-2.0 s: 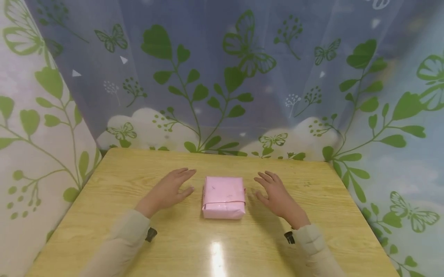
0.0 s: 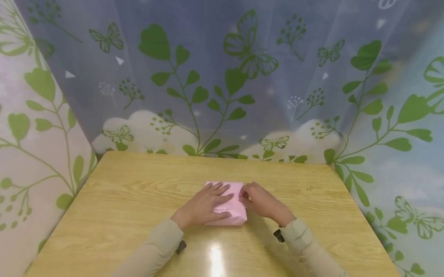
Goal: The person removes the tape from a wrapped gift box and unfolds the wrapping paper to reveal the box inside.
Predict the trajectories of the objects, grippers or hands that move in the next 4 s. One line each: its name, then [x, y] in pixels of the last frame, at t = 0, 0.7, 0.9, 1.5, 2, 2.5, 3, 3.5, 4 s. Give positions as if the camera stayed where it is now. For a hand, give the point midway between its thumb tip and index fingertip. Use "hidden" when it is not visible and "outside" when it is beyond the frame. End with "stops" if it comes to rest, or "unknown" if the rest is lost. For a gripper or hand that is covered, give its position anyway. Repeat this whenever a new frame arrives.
right hand: [240, 197] [236, 194] [238, 195] [241, 195] [247, 195] [239, 198] [245, 198] [245, 197] [254, 197]

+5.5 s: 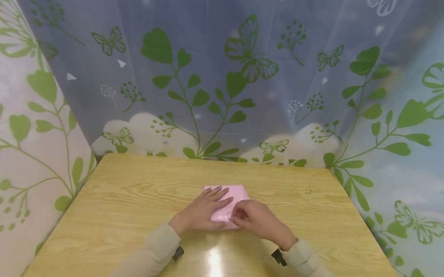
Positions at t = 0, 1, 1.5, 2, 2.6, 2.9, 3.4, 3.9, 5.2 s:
pink wrapping paper: [226, 207] [223, 214] [223, 214] [224, 215] [225, 215] [225, 216] [225, 216] hidden [224, 217]
left hand: [229, 206] [215, 214] [221, 210] [225, 213] stops
right hand: [233, 215] [238, 208] [234, 204] [236, 205] [236, 205] [239, 204] [247, 203] [251, 205] [234, 226]

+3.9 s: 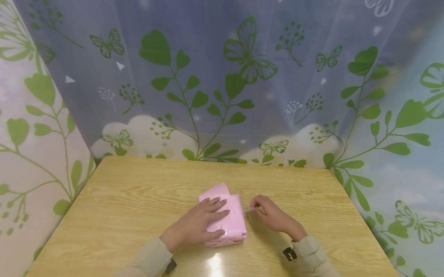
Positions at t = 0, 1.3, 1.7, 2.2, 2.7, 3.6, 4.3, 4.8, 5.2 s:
right hand: [251, 206] [234, 228] [224, 236] [229, 232] [228, 228] [234, 217] [236, 213] stops

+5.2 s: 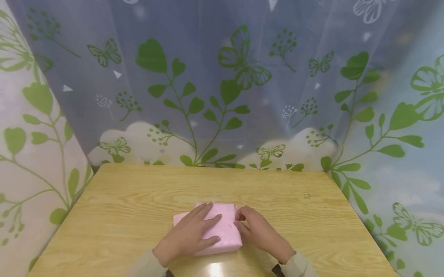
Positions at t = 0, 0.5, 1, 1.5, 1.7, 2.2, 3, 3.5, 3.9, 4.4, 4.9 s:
pink wrapping paper: [219, 228] [218, 228] [219, 228] [218, 228] [218, 228] [218, 228] [219, 228] [219, 228] [218, 228] [218, 228] [210, 232]
left hand: [221, 221] [220, 222] [221, 222] [221, 222] [220, 221] [221, 221] [220, 221] [220, 222] [220, 220] [217, 216] [209, 207]
right hand: [235, 217] [235, 217] [235, 218] [237, 220] [239, 220] [232, 219] [245, 221] [248, 218] [250, 215] [244, 206] [221, 210]

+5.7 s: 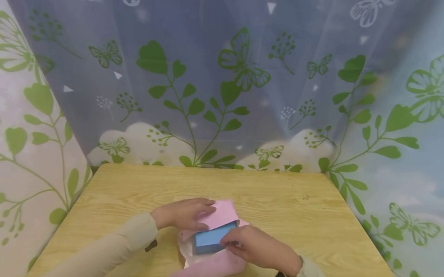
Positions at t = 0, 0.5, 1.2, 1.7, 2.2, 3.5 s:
pink wrapping paper: [219, 219] [220, 216] [221, 261] [222, 258] [221, 193] [222, 196]
left hand: [213, 214] [213, 216] [206, 187] [207, 183] [210, 197] [209, 197]
right hand: [225, 243] outside outside outside outside [229, 274]

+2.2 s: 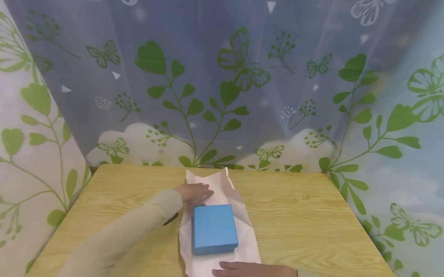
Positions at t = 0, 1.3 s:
right hand: outside [229, 276]

